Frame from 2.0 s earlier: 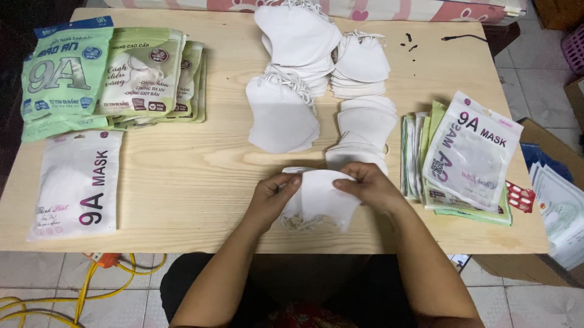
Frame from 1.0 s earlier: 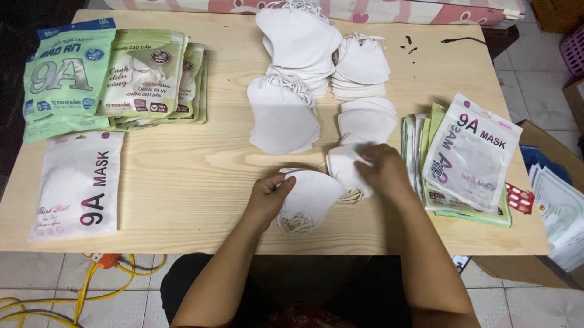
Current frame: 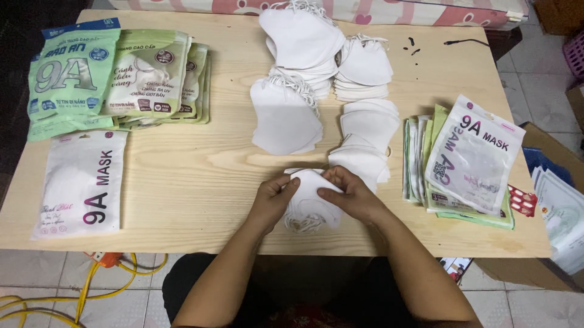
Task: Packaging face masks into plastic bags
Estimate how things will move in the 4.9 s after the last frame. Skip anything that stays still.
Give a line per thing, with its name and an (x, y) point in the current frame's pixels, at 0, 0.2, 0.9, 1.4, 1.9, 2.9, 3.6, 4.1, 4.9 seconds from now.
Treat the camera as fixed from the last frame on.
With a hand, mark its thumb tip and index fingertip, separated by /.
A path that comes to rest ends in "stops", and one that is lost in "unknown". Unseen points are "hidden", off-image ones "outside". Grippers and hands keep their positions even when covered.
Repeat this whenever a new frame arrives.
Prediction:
white folded face mask: (359, 164) (350, 163) (354, 170) (359, 185) (322, 195) (321, 196) hidden hidden hidden
white folded face mask: hidden hidden hidden hidden (360, 156) (360, 156) (355, 164) (365, 170) (316, 193)
right hand: (321, 190)/(324, 178) (347, 169)/(353, 155) (364, 164)/(370, 154) (376, 172)/(378, 159) (335, 180)/(335, 171) (330, 181)/(330, 174) (359, 172)/(366, 146) (367, 169)/(373, 148) (320, 187)/(327, 170)

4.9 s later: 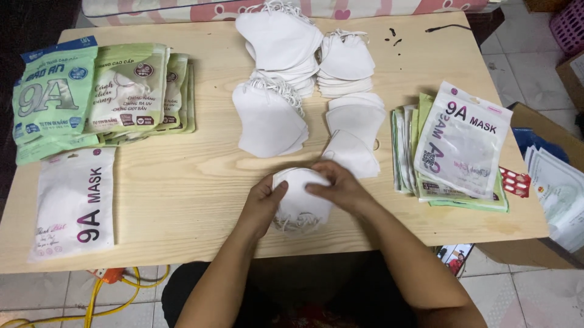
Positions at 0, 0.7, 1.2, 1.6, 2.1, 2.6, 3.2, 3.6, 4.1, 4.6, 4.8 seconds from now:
stack of white face masks: (301, 199) (300, 200) (289, 208) (292, 210) (294, 209) (300, 206) stops
white folded face mask: (352, 153) (346, 157) (330, 190) (308, 199) (321, 200) (309, 198) hidden hidden hidden hidden hidden
white folded face mask: (355, 118) (355, 118) (355, 118) (355, 118) (355, 118) (355, 118) (348, 131) (350, 155) (352, 157) (316, 201) (310, 203)
left hand: (286, 181)/(291, 175) (282, 189)/(284, 166) (285, 183)/(290, 181) (287, 183)/(294, 189) (284, 185)/(292, 183) (287, 188)/(297, 186) stops
right hand: (308, 186)/(314, 168) (359, 153)/(364, 144) (343, 174)/(342, 159) (314, 188)/(315, 177) (330, 181)/(330, 173) (331, 164)/(330, 157) (349, 137)/(354, 115) (365, 147)/(368, 136) (372, 143)/(372, 136) (322, 182)/(323, 174) (316, 183)/(319, 176)

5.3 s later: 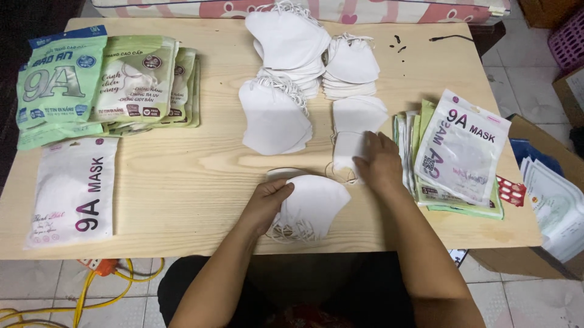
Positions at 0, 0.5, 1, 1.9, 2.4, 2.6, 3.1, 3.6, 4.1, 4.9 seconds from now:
stack of white face masks: (308, 206) (309, 205) (296, 210) stops
white folded face mask: (351, 152) (357, 152) (328, 195) (334, 186) (309, 198) (307, 198) hidden hidden hidden hidden
white folded face mask: (360, 114) (360, 114) (360, 114) (360, 114) (360, 114) (360, 114) (348, 118) (346, 124) (360, 166) (306, 194)
left hand: (296, 184)/(303, 182) (295, 184)/(301, 184) (290, 185)/(297, 183) (284, 181)/(291, 172) (281, 182)/(287, 178) (277, 178)/(286, 178) (283, 180)/(286, 179) (280, 180)/(284, 179) (281, 177)/(287, 171) (283, 175)/(292, 167)
right hand: (355, 158)/(368, 134) (371, 148)/(377, 140) (342, 180)/(343, 168) (342, 169)/(342, 165) (322, 182)/(322, 180) (319, 182)/(320, 181) (355, 122)/(364, 109) (365, 122)/(370, 114) (381, 154)/(386, 140) (327, 182)/(328, 173)

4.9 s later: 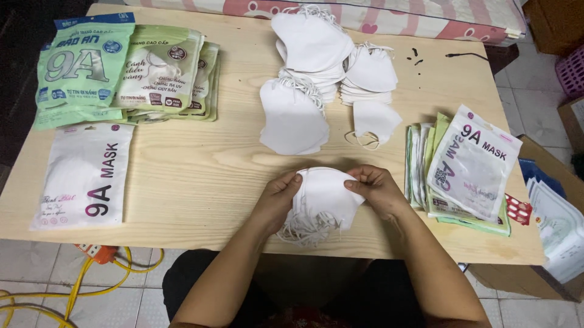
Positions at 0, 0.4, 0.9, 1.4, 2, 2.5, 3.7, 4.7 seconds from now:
white folded face mask: (328, 195) (341, 183) (339, 190) (331, 197) (337, 182) (324, 194) hidden hidden
white folded face mask: (375, 120) (375, 120) (375, 120) (375, 120) (375, 120) (375, 120) (373, 138) (331, 192)
left hand: (301, 175)/(310, 168) (297, 175)/(307, 172) (297, 177)/(306, 172) (299, 175)/(308, 171) (299, 174)/(308, 171) (299, 175)/(310, 172) (303, 190)/(314, 183) (299, 181)/(304, 189)
right hand: (343, 185)/(345, 176) (360, 174)/(363, 165) (354, 180)/(354, 172) (344, 184)/(343, 177) (358, 171)/(359, 164) (338, 182)/(338, 176) (395, 137)/(401, 126) (356, 179)/(351, 172)

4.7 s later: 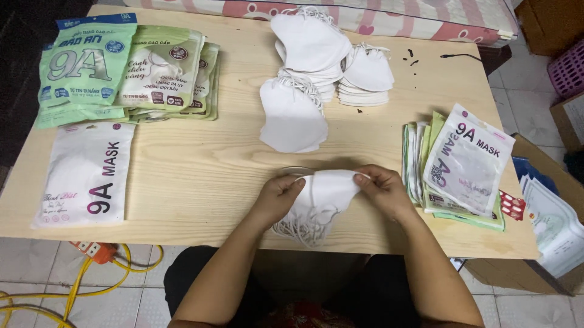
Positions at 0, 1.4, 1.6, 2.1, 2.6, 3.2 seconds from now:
stack of white face masks: (308, 210) (329, 188) (356, 160) (374, 146) stops
white folded face mask: (332, 190) (281, 169) (302, 182) (319, 196) (319, 197) (316, 203)
left hand: (301, 180)/(305, 188) (251, 151)/(259, 149) (275, 158)/(283, 157) (308, 181)/(315, 178) (307, 180)/(317, 179) (310, 182)/(318, 187)
right hand: (356, 177)/(352, 171) (305, 222)/(293, 209) (342, 197)/(331, 187) (343, 177)/(339, 160) (327, 185)/(326, 175) (324, 185)/(319, 181)

